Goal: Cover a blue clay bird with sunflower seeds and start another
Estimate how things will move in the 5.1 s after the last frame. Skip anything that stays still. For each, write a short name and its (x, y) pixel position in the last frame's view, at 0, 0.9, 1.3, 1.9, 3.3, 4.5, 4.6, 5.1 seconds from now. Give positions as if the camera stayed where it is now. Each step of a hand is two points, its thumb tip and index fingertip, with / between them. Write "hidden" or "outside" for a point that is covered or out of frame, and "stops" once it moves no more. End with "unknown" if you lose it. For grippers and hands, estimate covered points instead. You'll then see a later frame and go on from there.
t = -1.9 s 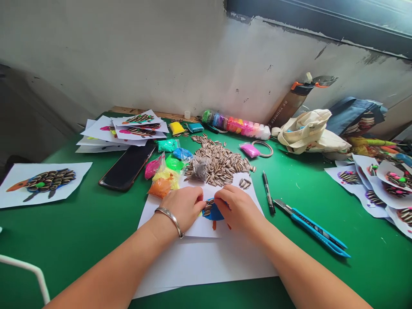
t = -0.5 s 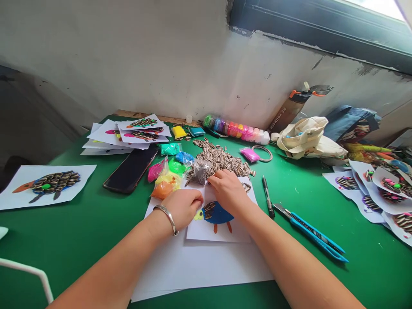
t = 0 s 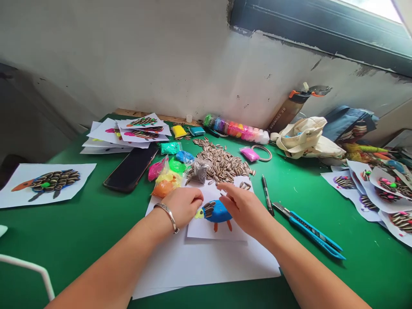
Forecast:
striped sunflower seed: (223, 193) (214, 205) (212, 206) (213, 207) hidden hidden hidden hidden
right hand: (224, 197)/(217, 195) (222, 207)/(215, 215) (219, 208)/(215, 218) (223, 207)/(219, 214) (220, 186)/(220, 192) (226, 210)/(219, 220) (227, 209)/(221, 224) (227, 212)/(219, 220)

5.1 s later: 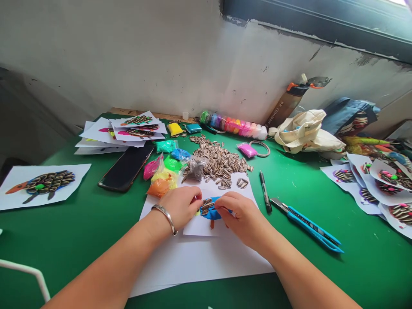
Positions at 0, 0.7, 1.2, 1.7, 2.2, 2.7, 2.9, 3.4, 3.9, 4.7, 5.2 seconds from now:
right hand: (222, 209)/(215, 217) (221, 209)/(216, 219) (217, 211)/(211, 219) (220, 207)/(217, 216) (219, 208)/(215, 217) (225, 198)/(219, 202) (228, 195)/(220, 194) (228, 188)/(221, 191) (224, 188)/(222, 193) (220, 182)/(218, 186) (222, 214)/(220, 221)

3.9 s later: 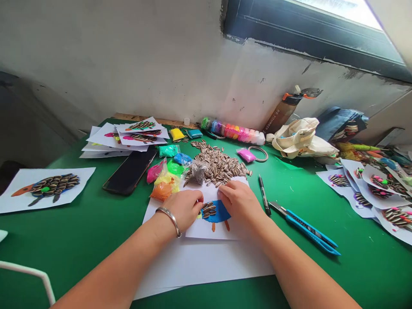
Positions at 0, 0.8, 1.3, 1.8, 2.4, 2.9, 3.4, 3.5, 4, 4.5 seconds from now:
right hand: (226, 192)/(223, 196) (221, 186)/(219, 189) (224, 217)/(222, 223) (221, 215)/(214, 223) (221, 215)/(217, 224) (220, 216)/(215, 226) (222, 216)/(217, 223) (222, 216)/(217, 224) (222, 215)/(217, 224) (221, 210)/(220, 217)

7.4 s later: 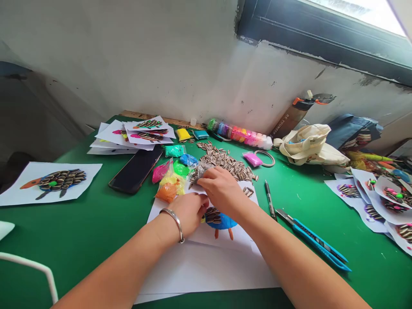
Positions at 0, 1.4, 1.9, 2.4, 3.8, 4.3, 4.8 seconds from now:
striped sunflower seed: hidden (227, 223) (216, 222) (216, 225) stops
left hand: (204, 205)/(206, 210) (208, 211)/(205, 213) (209, 214)/(205, 214) (210, 218)/(204, 215) (209, 219)/(205, 214) (210, 220)/(205, 214) (212, 220)/(205, 215)
right hand: (205, 187)/(204, 191) (232, 223)/(225, 226) (230, 228)/(217, 230) (227, 227)/(217, 231) (227, 227)/(222, 232) (223, 227)/(220, 234) (231, 220)/(229, 228)

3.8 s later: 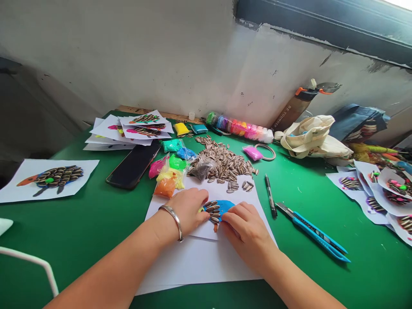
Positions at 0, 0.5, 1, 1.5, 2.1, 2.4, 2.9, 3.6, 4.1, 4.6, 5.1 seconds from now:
left hand: (207, 213)/(204, 209) (208, 214)/(204, 208) (211, 214)/(204, 209) (209, 213)/(204, 209) (208, 214)/(210, 207) (207, 216)/(207, 211) (206, 211)/(207, 210) (200, 201)/(203, 195) (201, 201)/(204, 193) (202, 201)/(201, 203) (215, 198)/(211, 213)
right hand: (225, 220)/(220, 226) (221, 220)/(218, 228) (230, 214)/(228, 222) (230, 212)/(224, 215) (227, 212)/(219, 207) (223, 213)/(215, 206) (244, 200)/(238, 192) (231, 177)/(220, 178) (224, 174)/(217, 175) (229, 180)/(225, 187) (220, 201)/(215, 209)

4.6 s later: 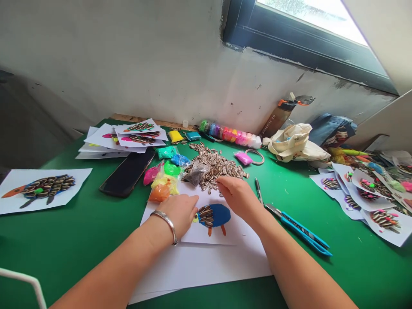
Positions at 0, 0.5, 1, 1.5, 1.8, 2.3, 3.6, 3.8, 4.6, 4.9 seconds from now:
striped sunflower seed: hidden (208, 199) (208, 197) (212, 199) (215, 199) (218, 203) (214, 207) stops
left hand: (196, 206)/(195, 207) (209, 201)/(206, 216) (208, 198)/(205, 207) (217, 200)/(208, 210) (219, 199)/(209, 210) (209, 198)/(205, 210) (206, 202)/(204, 212) (207, 205)/(204, 213) stops
right hand: (221, 184)/(218, 191) (214, 204)/(209, 212) (223, 193)/(218, 188) (217, 203)/(209, 206) (217, 203)/(213, 207) (223, 203)/(220, 210) (222, 206)/(219, 215) (222, 206)/(218, 214) (219, 204)/(218, 214) (225, 206)/(226, 216)

